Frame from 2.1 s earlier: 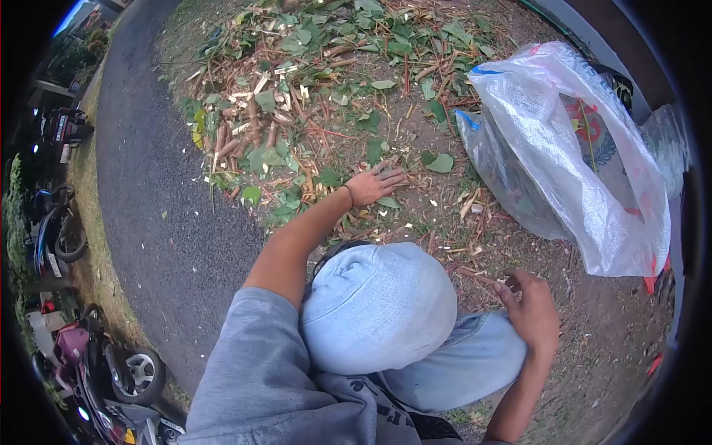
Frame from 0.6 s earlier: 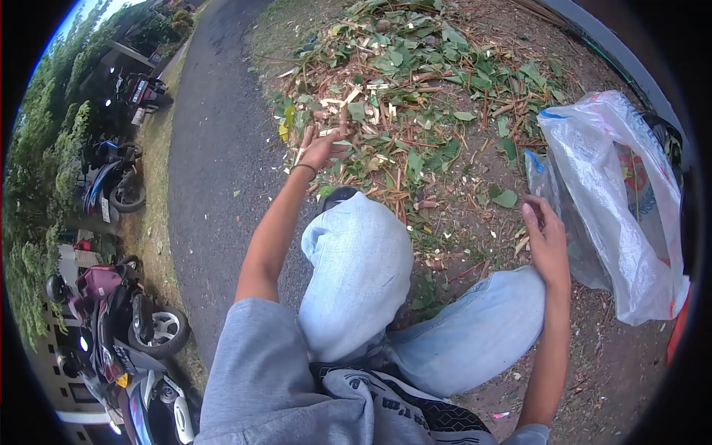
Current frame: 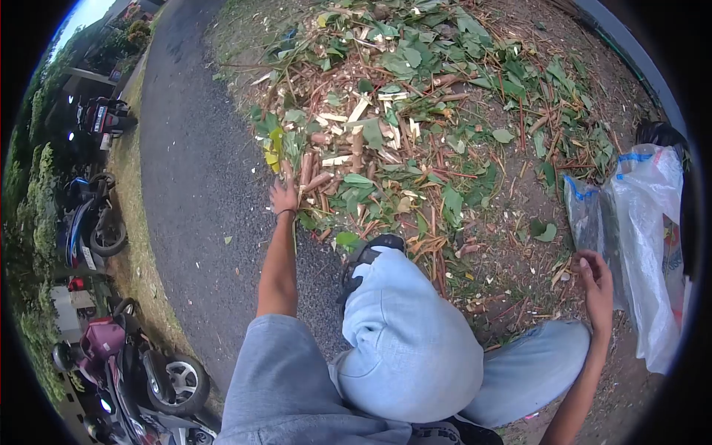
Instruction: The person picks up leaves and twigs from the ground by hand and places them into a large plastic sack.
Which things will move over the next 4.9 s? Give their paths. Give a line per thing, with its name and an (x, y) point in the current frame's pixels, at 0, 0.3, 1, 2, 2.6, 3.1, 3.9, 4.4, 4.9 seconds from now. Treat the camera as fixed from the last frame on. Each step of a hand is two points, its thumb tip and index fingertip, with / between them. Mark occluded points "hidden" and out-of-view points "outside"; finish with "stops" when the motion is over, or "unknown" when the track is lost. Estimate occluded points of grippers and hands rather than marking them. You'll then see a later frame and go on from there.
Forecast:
bunch of leaves, twigs and chopped stems: (332, 150) (332, 144) (339, 144) (345, 144) (342, 144) (357, 150) (355, 145) (347, 145) (339, 151)
left hand: (294, 176)/(275, 179) (315, 162)/(294, 165) (333, 139)/(343, 142) (327, 149)/(309, 165) (337, 146)/(325, 152) (318, 150)/(332, 156) (336, 131)/(346, 139) (330, 133)/(339, 142) (332, 150)/(341, 154)
right hand: (585, 262)/(581, 253) (565, 206)/(564, 203) (368, 165)/(366, 129) (319, 108)/(318, 90) (336, 132)/(346, 118) (390, 129)/(405, 116) (376, 112)/(410, 123) (360, 130)/(393, 115) (361, 148)/(384, 135)

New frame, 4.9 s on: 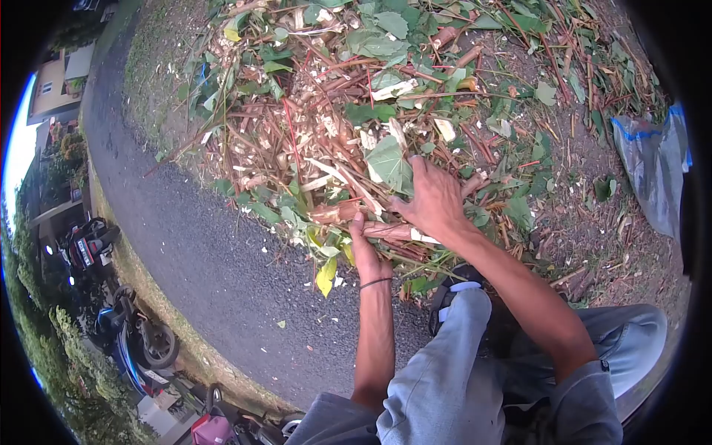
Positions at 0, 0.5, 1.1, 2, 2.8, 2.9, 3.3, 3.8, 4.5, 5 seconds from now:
bunch of leaves, twigs and chopped stems: (365, 209) (374, 206) (371, 211) (373, 231) (584, 245) (530, 159) hidden hidden hidden hidden
left hand: (355, 214)/(366, 206) (328, 198)/(343, 187) (355, 226)/(358, 207) (413, 283)/(414, 252) unknown
right hand: (396, 200)/(417, 165) (367, 164)/(410, 135) (383, 223)/(400, 162) (436, 311)/(455, 175) (603, 164)/(563, 144) (598, 157)/(559, 139) unknown

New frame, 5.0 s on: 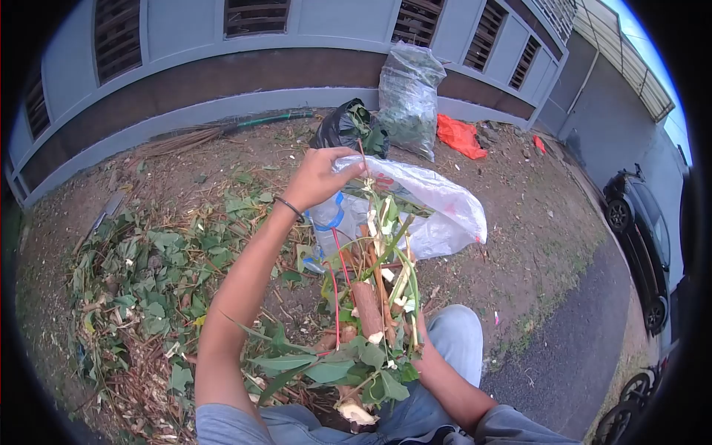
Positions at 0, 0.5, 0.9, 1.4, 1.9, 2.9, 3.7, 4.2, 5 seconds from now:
translucent woven plastic sack with red and blue print: (406, 209) (387, 209) (394, 207) (376, 201) (359, 214) (347, 206) (333, 241) (350, 195) (341, 193)
bunch of leaves, twigs and chopped stems: (367, 306) (391, 214) (396, 186) (346, 181) (309, 209) (295, 171) (335, 230) (364, 236) (366, 263)
left hand: (364, 164)/(355, 156) (337, 176)/(342, 182) (375, 188)/(368, 173) (304, 213)/(302, 195) (264, 220)/(270, 219) (238, 162)/(244, 158) (293, 168)/(283, 173) (310, 96)/(296, 104) (273, 74)/(260, 90)
right hand: (405, 293)/(374, 288) (438, 210)/(419, 196) (398, 161)/(385, 150) (371, 167)/(354, 156) (324, 180)/(340, 197) (405, 120)/(399, 125) (449, 222)/(451, 232) (494, 169)/(492, 174) (502, 131)/(499, 144)

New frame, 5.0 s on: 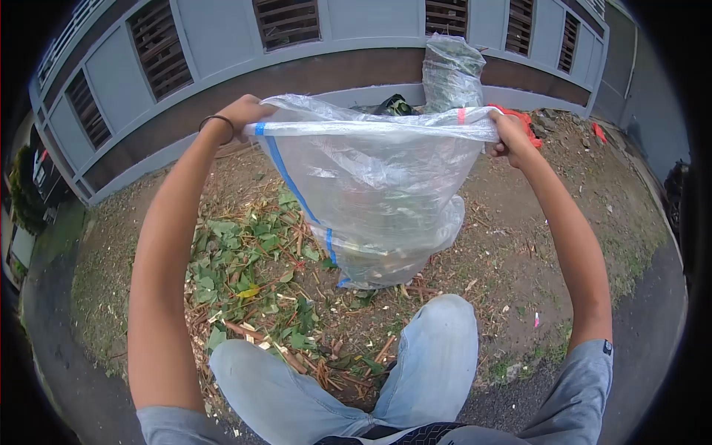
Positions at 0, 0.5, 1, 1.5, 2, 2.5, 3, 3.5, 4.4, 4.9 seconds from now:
translucent woven plastic sack with red and blue print: (373, 184) (378, 171) (385, 179) (392, 189) (388, 207) (381, 216) (401, 270) (401, 262) (420, 263) (417, 277)
bunch of leaves, twigs and chopped stems: (378, 245) (378, 242) (383, 240) (389, 237) (394, 234) (394, 234) (394, 234) (394, 234) hidden hidden

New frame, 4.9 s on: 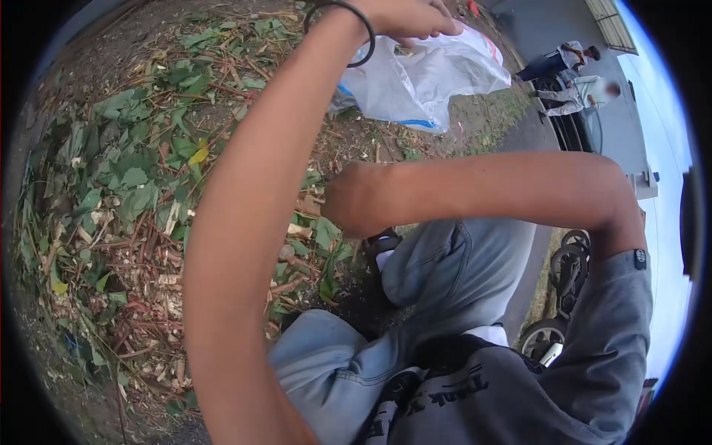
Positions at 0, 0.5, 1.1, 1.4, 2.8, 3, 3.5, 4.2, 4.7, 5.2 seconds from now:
translucent woven plastic sack with red and blue print: (423, 72) (384, 82) stops
left hand: (454, 41)/(444, 33) (245, 108)/(245, 103) (241, 140)/(240, 132) (189, 167)/(189, 160) (159, 191)/(155, 186) (156, 197)/(150, 193) (147, 201)/(145, 197) (149, 198)/(146, 196) stops
right hand: (347, 236)/(347, 212) (329, 159)/(333, 148) (352, 174)/(374, 168) (303, 188)/(309, 170) (335, 158)/(353, 148) (326, 174)/(341, 160) (336, 181)/(341, 166) (336, 180)/(339, 166) unknown

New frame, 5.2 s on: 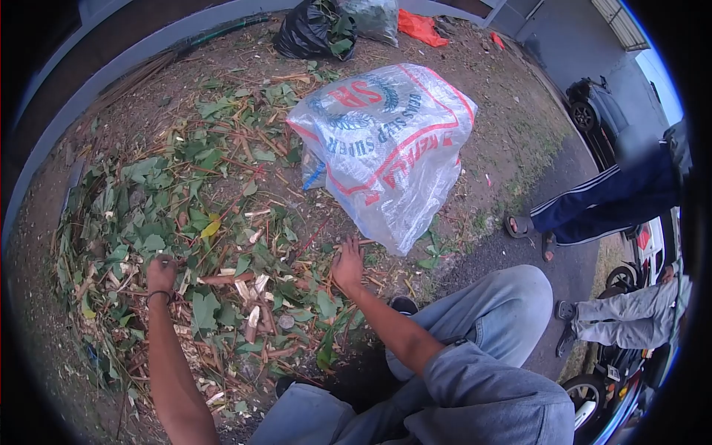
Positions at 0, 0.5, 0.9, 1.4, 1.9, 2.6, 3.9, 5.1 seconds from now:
left hand: (170, 262)/(169, 259) (173, 263)/(171, 261) (174, 264)/(172, 262) (168, 272)/(167, 272) (170, 268)/(169, 268) (168, 270)/(167, 270) (163, 278)/(163, 278) (152, 280)/(143, 275)
right hand: (338, 255)/(343, 242) (338, 256)/(342, 242) (341, 254)/(343, 240) (362, 247)/(362, 239) (353, 248)/(360, 241) (350, 262)/(357, 261) (273, 239)/(285, 223) (294, 278)/(301, 248)

